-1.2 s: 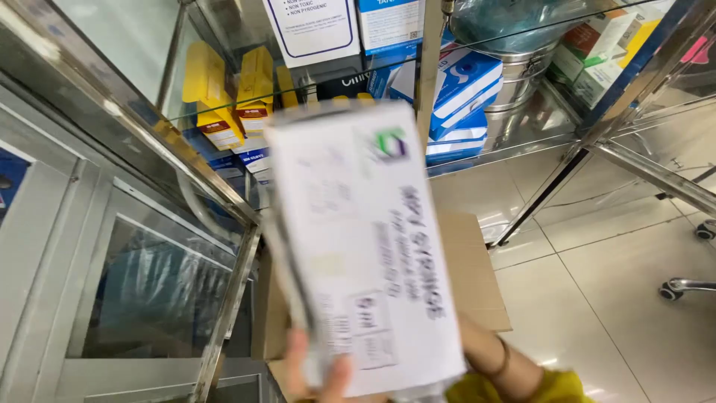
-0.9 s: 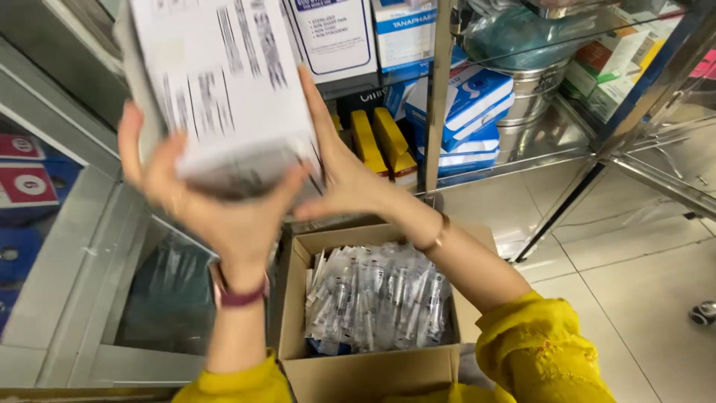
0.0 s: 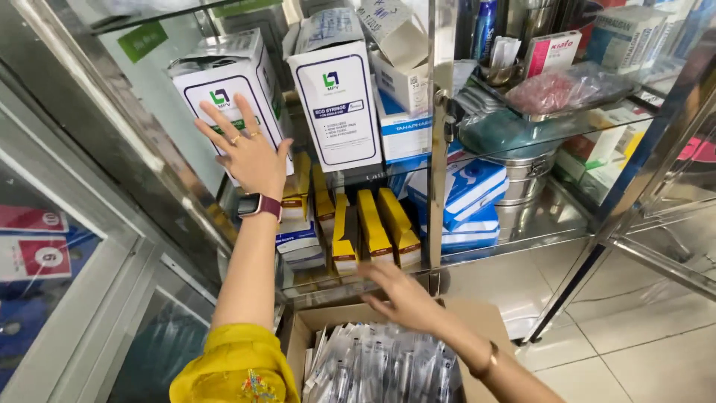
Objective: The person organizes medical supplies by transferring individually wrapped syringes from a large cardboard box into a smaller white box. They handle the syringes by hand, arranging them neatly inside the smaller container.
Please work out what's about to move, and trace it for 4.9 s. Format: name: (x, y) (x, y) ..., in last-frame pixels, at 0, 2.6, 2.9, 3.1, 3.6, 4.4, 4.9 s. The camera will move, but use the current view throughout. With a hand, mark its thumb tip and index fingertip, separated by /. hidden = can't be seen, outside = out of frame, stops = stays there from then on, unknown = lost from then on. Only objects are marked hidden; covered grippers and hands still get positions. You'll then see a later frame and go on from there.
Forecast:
white MPV syringe box with green label: (233, 110) (270, 54) (270, 54) (270, 54) (270, 54) hidden hidden
white ECO syringe box with blue handwriting: (333, 95) (347, 74) (321, 154) (344, 309) outside (373, 352) (323, 385)
left hand: (291, 135)/(233, 88) (365, 77)/(338, 38) (329, 242)/(299, 224) outside outside outside/(322, 384) outside

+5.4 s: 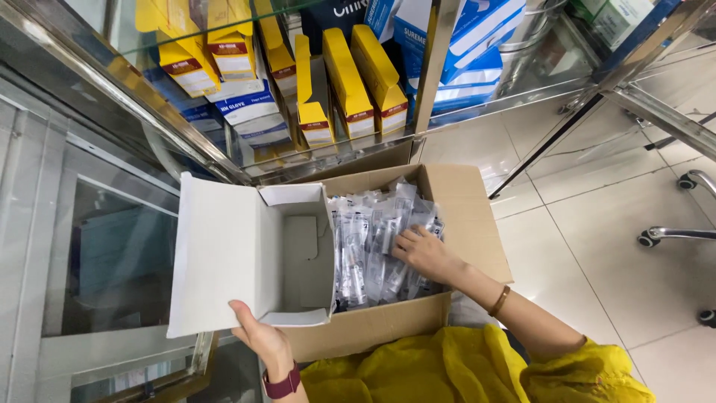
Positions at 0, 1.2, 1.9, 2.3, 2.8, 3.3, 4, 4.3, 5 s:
white ECO syringe box with blue handwriting: (280, 255) (311, 255) (311, 252) (307, 251) (306, 254) (304, 256) stops
wrapped syringe: hidden (410, 219) (397, 219) (324, 251) (327, 250) (327, 253) hidden hidden hidden
wrapped syringe: hidden hidden hidden hidden hidden (408, 238) (313, 260) (315, 261) hidden
wrapped syringe: hidden hidden hidden hidden hidden hidden hidden (423, 248) (314, 264)
left hand: (235, 303)/(235, 291) (271, 298)/(281, 287) (271, 297)/(283, 290) (270, 297)/(276, 284) (269, 298)/(268, 284) stops
right hand: (410, 259)/(399, 252) (421, 240)/(409, 230) (403, 234)/(389, 226) (368, 248)/(341, 238) (424, 262)/(413, 251) (413, 245)/(404, 240) (409, 242)/(396, 233) (433, 260)/(421, 256) (356, 249)/(324, 237)

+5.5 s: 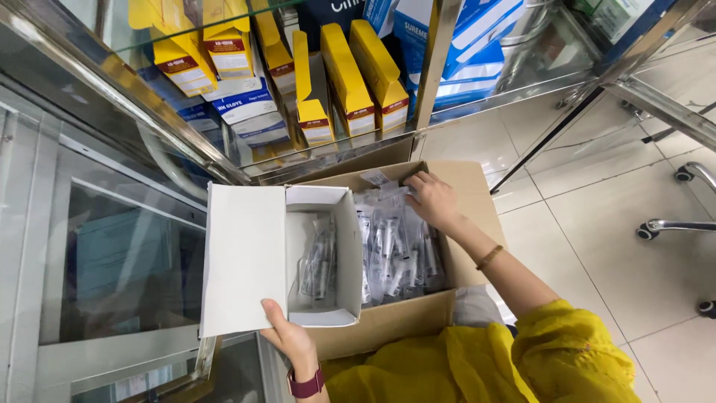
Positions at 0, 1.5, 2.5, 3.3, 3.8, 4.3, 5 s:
wrapped syringe: hidden (388, 239) (316, 266) (316, 260) (319, 262) (316, 261) (313, 257)
wrapped syringe: hidden hidden hidden (401, 241) (428, 211) (396, 213) hidden
left hand: (266, 302)/(268, 287) (269, 299)/(269, 282) (269, 300)/(266, 285) (264, 300)/(254, 288) (270, 302)/(267, 287) (268, 301)/(261, 288) (260, 303)/(258, 287)
right hand: (408, 196)/(406, 184) (382, 242)/(379, 233) (359, 221)/(330, 215) (408, 247)/(389, 240) (416, 226)/(404, 219) (391, 231)/(372, 223) (396, 258)/(384, 248)

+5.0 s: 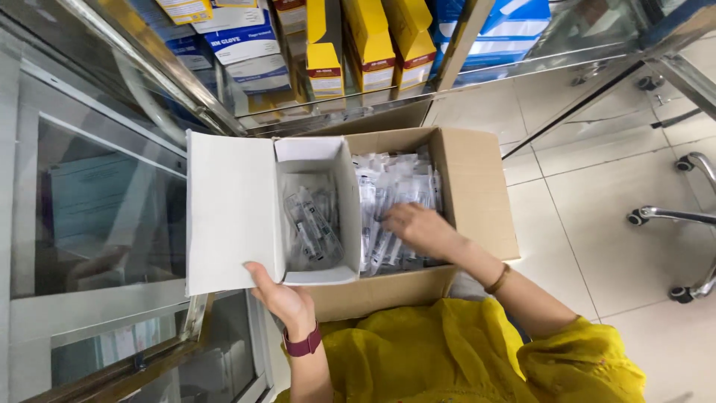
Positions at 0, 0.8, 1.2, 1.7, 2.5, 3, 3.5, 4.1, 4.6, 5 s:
wrapped syringe: (384, 237) (322, 231) (324, 221) (326, 221) (327, 221) hidden hidden hidden hidden hidden
wrapped syringe: hidden hidden hidden hidden (434, 213) (359, 192) (294, 213) (298, 215) hidden hidden
wrapped syringe: hidden hidden hidden hidden hidden hidden (417, 217) (418, 195) (359, 218) (323, 219)
right hand: (401, 230)/(390, 219) (341, 211)/(315, 201) (430, 201)/(418, 200) (434, 212)/(429, 211) (429, 216)/(437, 220) (366, 195)/(367, 207) (404, 219)/(426, 230) (410, 213)/(422, 208) (353, 215)/(356, 175) (315, 206)/(323, 182)

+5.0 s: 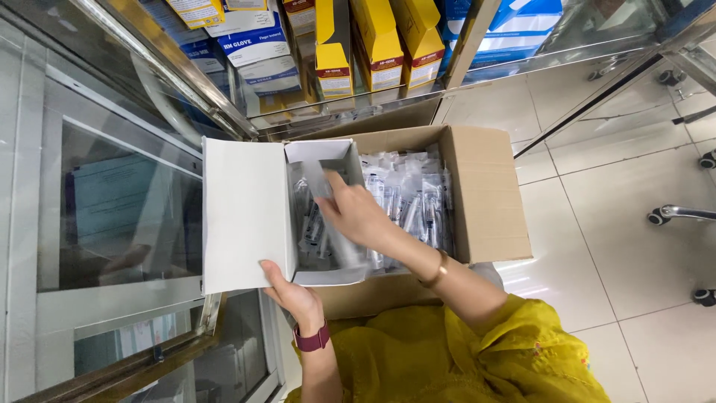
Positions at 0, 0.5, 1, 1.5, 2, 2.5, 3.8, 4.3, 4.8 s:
wrapped syringe: hidden hidden (412, 213) (340, 212) (319, 220) (320, 220) hidden hidden hidden
wrapped syringe: hidden hidden hidden hidden hidden (432, 203) (335, 216) hidden hidden
wrapped syringe: hidden hidden hidden hidden hidden hidden (419, 195) (320, 211) (309, 213)
right hand: (322, 202)/(329, 178) (408, 181)/(410, 178) (407, 220)/(418, 225) (360, 201)/(361, 207) (415, 209)/(429, 212) (416, 223)/(432, 215) (410, 227)/(429, 211) (350, 224)/(355, 197) (417, 225)/(439, 202)

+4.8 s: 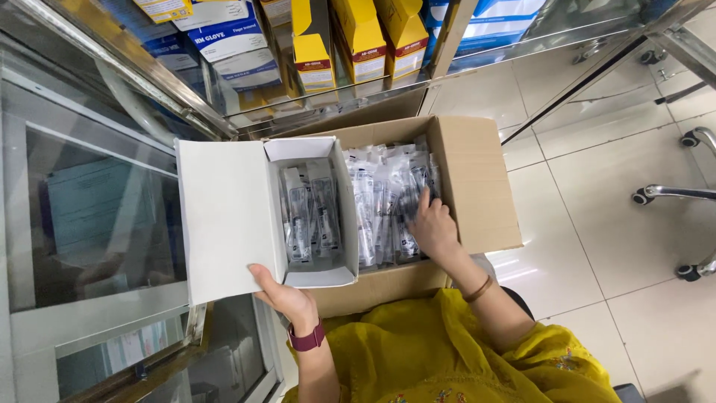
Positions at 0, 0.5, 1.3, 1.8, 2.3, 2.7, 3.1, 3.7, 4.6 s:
wrapped syringe: (421, 190) (422, 189) (354, 193) (306, 215) (306, 213) (306, 215) hidden hidden hidden
wrapped syringe: hidden hidden hidden hidden (404, 194) (403, 178) (311, 211) (313, 220) (313, 219)
right hand: (407, 219)/(429, 195) (412, 214)/(424, 188) (349, 197)/(353, 197) (346, 209)/(344, 190) (392, 220)/(415, 202) (395, 195)/(411, 178) (364, 196)/(369, 169) (374, 221)/(394, 214) (389, 212)/(398, 220)

